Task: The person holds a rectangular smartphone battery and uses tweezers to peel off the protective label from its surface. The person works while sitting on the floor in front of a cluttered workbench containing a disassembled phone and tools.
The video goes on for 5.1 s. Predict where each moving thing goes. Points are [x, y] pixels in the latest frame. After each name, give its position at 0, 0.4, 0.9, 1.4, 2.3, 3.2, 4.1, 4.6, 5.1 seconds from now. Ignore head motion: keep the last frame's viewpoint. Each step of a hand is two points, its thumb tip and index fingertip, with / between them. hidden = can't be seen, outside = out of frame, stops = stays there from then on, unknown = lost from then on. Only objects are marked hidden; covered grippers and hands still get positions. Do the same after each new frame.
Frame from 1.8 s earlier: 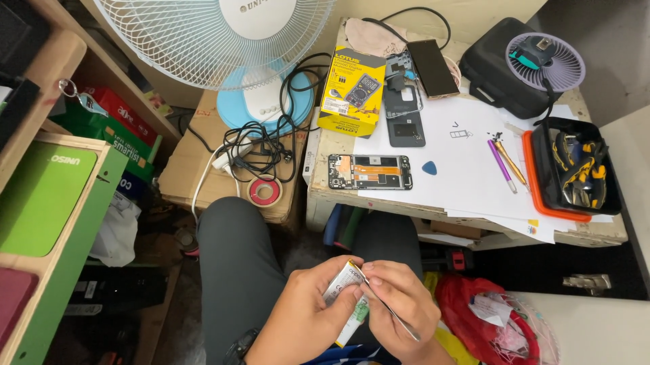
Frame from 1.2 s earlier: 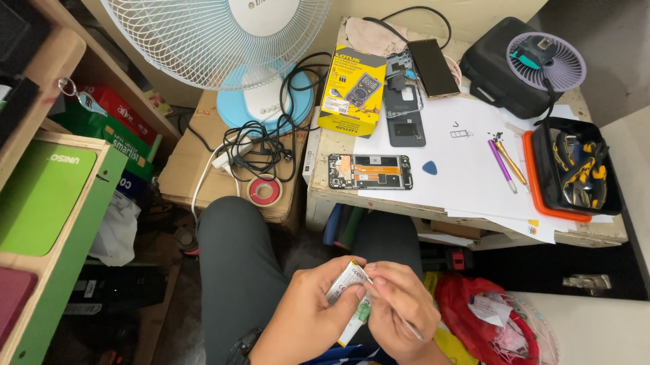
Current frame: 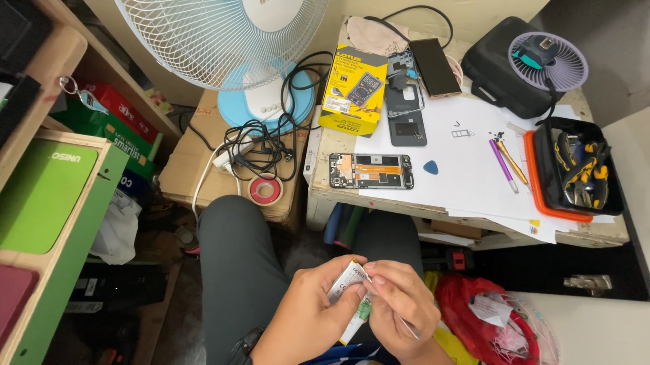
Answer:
white smartphone battery: [350, 301] [348, 301] [349, 301] [352, 302] [354, 301] [353, 298] [334, 287] [334, 282] [351, 251]
metal tweezers: [392, 307] [394, 303] [392, 304] [394, 307] [398, 301] [419, 282] [472, 177] stops
left hand: [362, 284]/[372, 273] [360, 283]/[370, 273] [358, 286]/[370, 273] [363, 287]/[372, 272] [362, 287]/[371, 268] [357, 282]/[365, 265] [342, 273]/[348, 253] [340, 266]/[346, 248] [356, 240]/[362, 221]
right hand: [369, 285]/[375, 280] [370, 292]/[380, 281] [367, 286]/[376, 281] [372, 286]/[380, 281] [372, 283]/[381, 278] [395, 276]/[406, 265] [461, 213]/[449, 203] unknown

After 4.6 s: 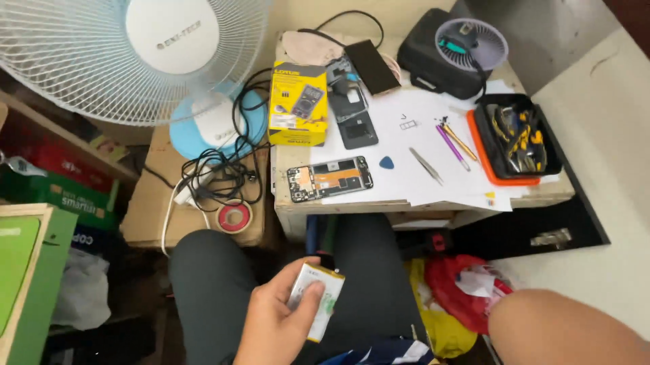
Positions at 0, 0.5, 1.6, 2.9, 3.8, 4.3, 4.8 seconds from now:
white smartphone battery: [316, 301] [325, 269] [329, 288] [333, 286] [332, 287] [332, 281] [335, 286]
left hand: [319, 284]/[323, 264] [328, 257]/[332, 236] [333, 280]/[338, 251] [333, 277]/[347, 270] [336, 273]/[345, 261] [335, 270]/[342, 247] [337, 275]/[348, 265]

